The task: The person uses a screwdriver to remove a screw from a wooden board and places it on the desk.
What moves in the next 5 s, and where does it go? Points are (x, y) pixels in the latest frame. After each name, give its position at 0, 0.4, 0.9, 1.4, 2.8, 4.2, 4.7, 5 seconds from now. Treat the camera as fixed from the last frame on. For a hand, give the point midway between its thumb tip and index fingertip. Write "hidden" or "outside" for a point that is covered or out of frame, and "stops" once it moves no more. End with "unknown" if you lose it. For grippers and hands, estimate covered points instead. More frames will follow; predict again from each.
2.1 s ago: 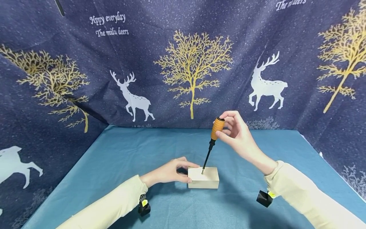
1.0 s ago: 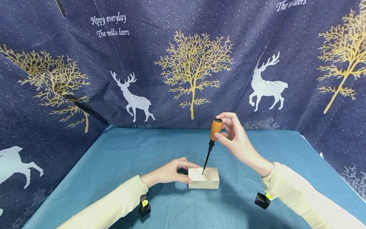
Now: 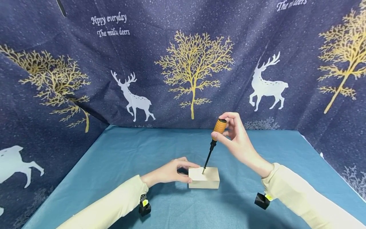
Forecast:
orange-handled screwdriver: (214, 143) (215, 142) (215, 142) (216, 141) (226, 142) (245, 147) (242, 150) (243, 155)
right hand: (217, 125) (218, 125) (218, 125) (220, 124) (231, 126) (251, 138) (253, 147) (254, 155)

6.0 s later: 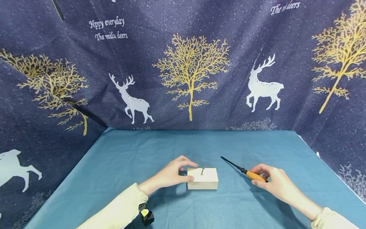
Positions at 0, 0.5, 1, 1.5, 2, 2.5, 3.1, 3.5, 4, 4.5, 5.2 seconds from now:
small metal screw: (202, 171) (202, 171) (203, 171) (203, 171) (203, 171) (202, 171) (202, 171) (199, 169) (190, 170) (179, 167) (163, 169)
left hand: (196, 173) (203, 170) (204, 172) (204, 172) (204, 171) (204, 171) (202, 169) (200, 168) (192, 166) (181, 165) (163, 168)
right hand: (251, 179) (249, 185) stops

